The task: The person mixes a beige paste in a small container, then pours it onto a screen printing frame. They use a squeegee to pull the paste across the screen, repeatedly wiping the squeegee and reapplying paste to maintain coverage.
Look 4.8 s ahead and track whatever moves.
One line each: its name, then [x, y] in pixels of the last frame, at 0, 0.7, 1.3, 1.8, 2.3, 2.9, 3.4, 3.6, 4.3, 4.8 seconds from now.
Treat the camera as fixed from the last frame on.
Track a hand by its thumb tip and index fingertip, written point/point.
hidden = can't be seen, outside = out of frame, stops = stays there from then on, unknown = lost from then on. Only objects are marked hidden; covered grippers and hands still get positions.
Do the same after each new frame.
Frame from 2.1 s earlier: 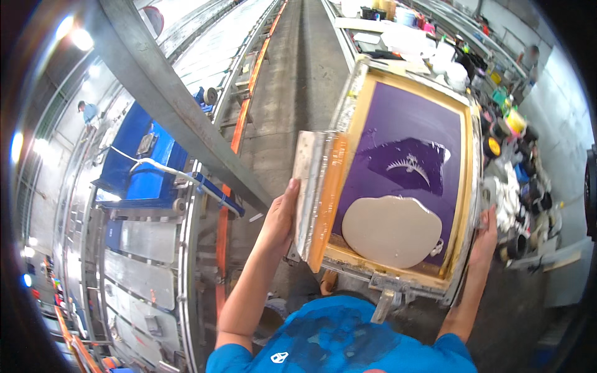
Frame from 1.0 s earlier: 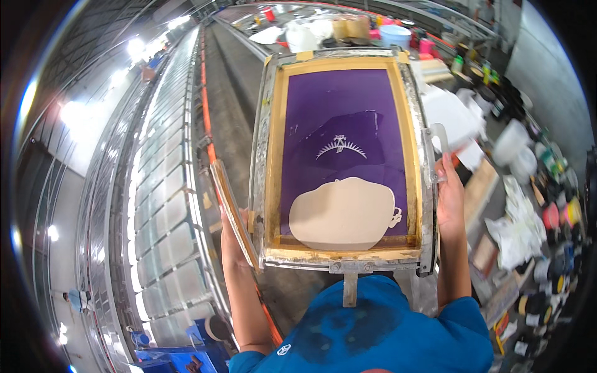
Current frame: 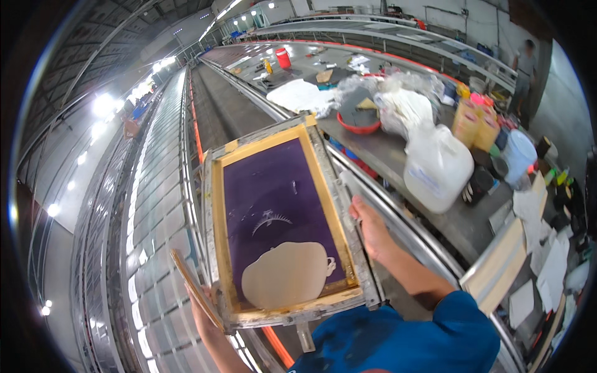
screen printing frame with purple mesh: [278, 226] [212, 132] [213, 100] [199, 95] [205, 81] [193, 84] [198, 77] [200, 73] [217, 59] [228, 60]
wooden squeegee with orange blade: [198, 291] [171, 177] [183, 127] [178, 119] [185, 97] [178, 99] [181, 87] [184, 82] [208, 64] [228, 65]
left hand: [185, 286]/[200, 292] [165, 174]/[172, 179] [177, 125]/[183, 128] [173, 118]/[177, 120] [181, 95]/[185, 98] [174, 97]/[177, 101] [179, 84]/[180, 89] [182, 79]/[183, 83] [205, 63]/[208, 65] [227, 62]/[229, 67]
right hand: [354, 192]/[353, 215] [240, 107]/[240, 116] [237, 85]/[236, 91] [217, 81]/[216, 84] [221, 72]/[222, 73] [205, 72]/[206, 73] [207, 66]/[209, 67] [210, 63]/[212, 64] [227, 57]/[229, 56] [239, 62]/[240, 62]

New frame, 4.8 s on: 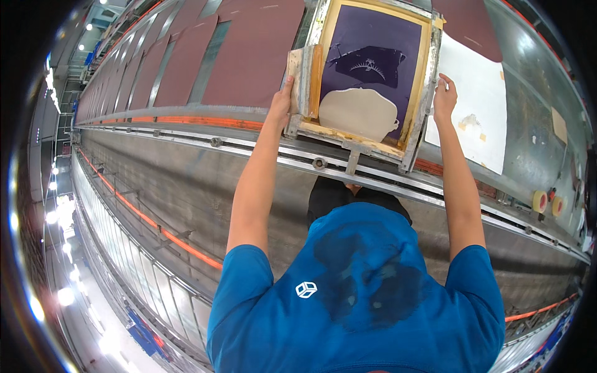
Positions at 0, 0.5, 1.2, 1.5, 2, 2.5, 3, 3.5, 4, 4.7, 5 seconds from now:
screen printing frame with purple mesh: [369, 75] [353, 76] [355, 77] [352, 64] [352, 64] [352, 64] [352, 64] [352, 64] [356, 81] [292, 65] [251, 68]
wooden squeegee with orange blade: [304, 82] [289, 92] [349, 126] [353, 98] [369, 61] [355, 100] [369, 61] [349, 119] [356, 126] [292, 104] [240, 92]
left hand: [290, 77]/[300, 88] [283, 92]/[285, 97] [332, 125]/[339, 117] [332, 95]/[339, 91] [348, 60]/[355, 54] [330, 101]/[346, 91] [346, 61]/[354, 54] [328, 122]/[340, 114] [331, 131]/[349, 120] [267, 120]/[279, 99] [221, 109]/[228, 92]
right hand: [441, 82]/[439, 77] [421, 87]/[419, 83] [422, 91]/[421, 89] [405, 74]/[409, 67] [385, 69]/[385, 62] [378, 116]/[374, 98] [386, 69]/[386, 61] [373, 132]/[377, 116] [419, 90]/[417, 89] [365, 58]/[364, 58] [318, 61]/[319, 61]

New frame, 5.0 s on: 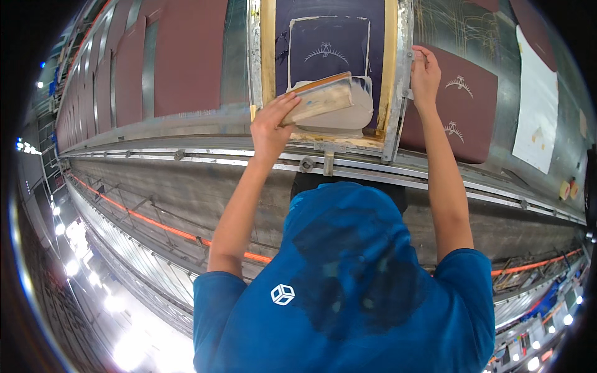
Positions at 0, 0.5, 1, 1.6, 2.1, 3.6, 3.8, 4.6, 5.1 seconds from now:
screen printing frame with purple mesh: [327, 60] [317, 63] [321, 59] [313, 52] [313, 52] [203, 65] [207, 64] [205, 71] [205, 71]
wooden squeegee with orange blade: [317, 97] [308, 111] [320, 99] [326, 22] [319, 95] [204, 115] [204, 114] [203, 83] [209, 59]
left hand: [288, 122]/[299, 99] [277, 128]/[291, 108] [290, 108]/[307, 90] [297, 27]/[307, 17] [291, 100]/[307, 86] [184, 133]/[190, 113] [184, 132]/[189, 113] [189, 97]/[194, 83] [196, 70]/[204, 56]
right hand: [416, 54]/[411, 50] [405, 52]/[401, 49] [407, 57]/[404, 54] [353, 31]/[355, 20] [349, 114]/[345, 92] [250, 50]/[252, 48] [250, 50]/[252, 47] [247, 53]/[253, 44] [226, 64]/[222, 53]

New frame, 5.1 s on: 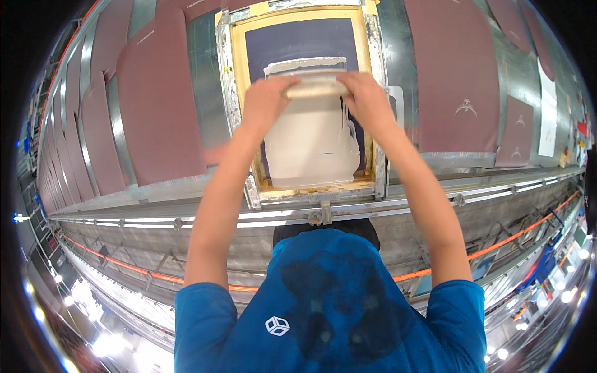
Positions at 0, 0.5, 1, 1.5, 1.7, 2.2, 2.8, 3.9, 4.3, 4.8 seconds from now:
screen printing frame with purple mesh: [307, 103] [307, 103] [268, 100] [186, 124] [190, 122] [180, 130] [180, 130] [123, 149] [118, 154] [124, 151]
wooden squeegee with orange blade: [312, 86] [314, 147] [278, 158] [191, 174] [189, 179] [176, 128] [186, 155] [129, 185] [125, 189] [130, 197]
left hand: [285, 100]/[298, 81] [289, 163]/[300, 142] [252, 178]/[259, 157] [181, 192]/[180, 175] [180, 196]/[177, 180] [166, 144]/[167, 126] [174, 163]/[178, 147] [127, 198]/[122, 186] [121, 200]/[117, 189] [127, 205]/[123, 195]
right hand: [347, 98]/[340, 82] [386, 97]/[393, 88] [356, 70]/[354, 68] [238, 96]/[241, 93] [240, 95]/[243, 92] [205, 110]/[213, 89] [208, 161]/[196, 147] [141, 130]/[145, 125] [135, 135]/[138, 131] [139, 134]/[143, 128]

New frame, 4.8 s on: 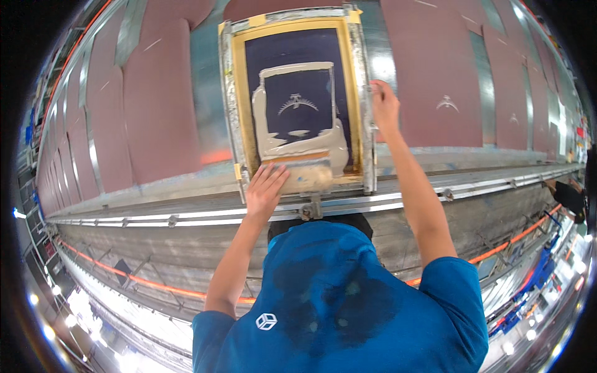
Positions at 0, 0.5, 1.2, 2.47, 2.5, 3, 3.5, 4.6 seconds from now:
screen printing frame with purple mesh: [298, 104] [296, 104] [296, 104] [172, 135] [173, 136] [174, 138] [162, 140] [139, 148]
wooden squeegee with orange blade: [298, 174] [299, 70] [304, 142] [158, 184] [159, 185] [172, 185] [158, 112] [149, 185]
left hand: [276, 189]/[286, 170] [273, 86]/[282, 70] [279, 158]/[290, 137] [152, 198]/[148, 184] [153, 199]/[149, 185] [162, 196]/[161, 183] [147, 126]/[151, 112] [145, 195]/[141, 183]
right hand: [373, 85]/[372, 82] [326, 77]/[325, 62] [370, 94]/[376, 86] [210, 108]/[215, 107] [209, 107]/[214, 105] [212, 110]/[221, 107] [170, 116]/[170, 103] [170, 114]/[175, 110]

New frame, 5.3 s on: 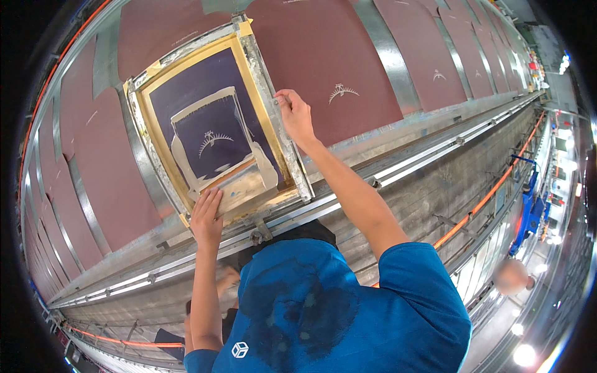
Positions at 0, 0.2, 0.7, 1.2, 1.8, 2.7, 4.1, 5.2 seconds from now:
screen printing frame with purple mesh: [216, 136] [218, 136] [217, 139] [217, 139] [221, 136] [127, 194] [124, 197] [88, 228]
wooden squeegee with orange blade: [233, 185] [237, 190] [223, 157] [217, 126] [233, 171] [140, 230] [139, 225] [101, 259]
left hand: [218, 213]/[221, 190] [219, 216]/[222, 194] [206, 178]/[210, 157] [201, 145]/[205, 128] [218, 189]/[220, 170] [140, 246]/[132, 232] [133, 237]/[131, 224] [102, 273]/[96, 262]
right hand: [281, 97]/[280, 95] [282, 95]/[280, 93] [279, 101]/[281, 92] [246, 127]/[234, 115] [283, 91]/[284, 89] [158, 157]/[161, 154] [155, 217]/[148, 200] [93, 213]/[96, 209]

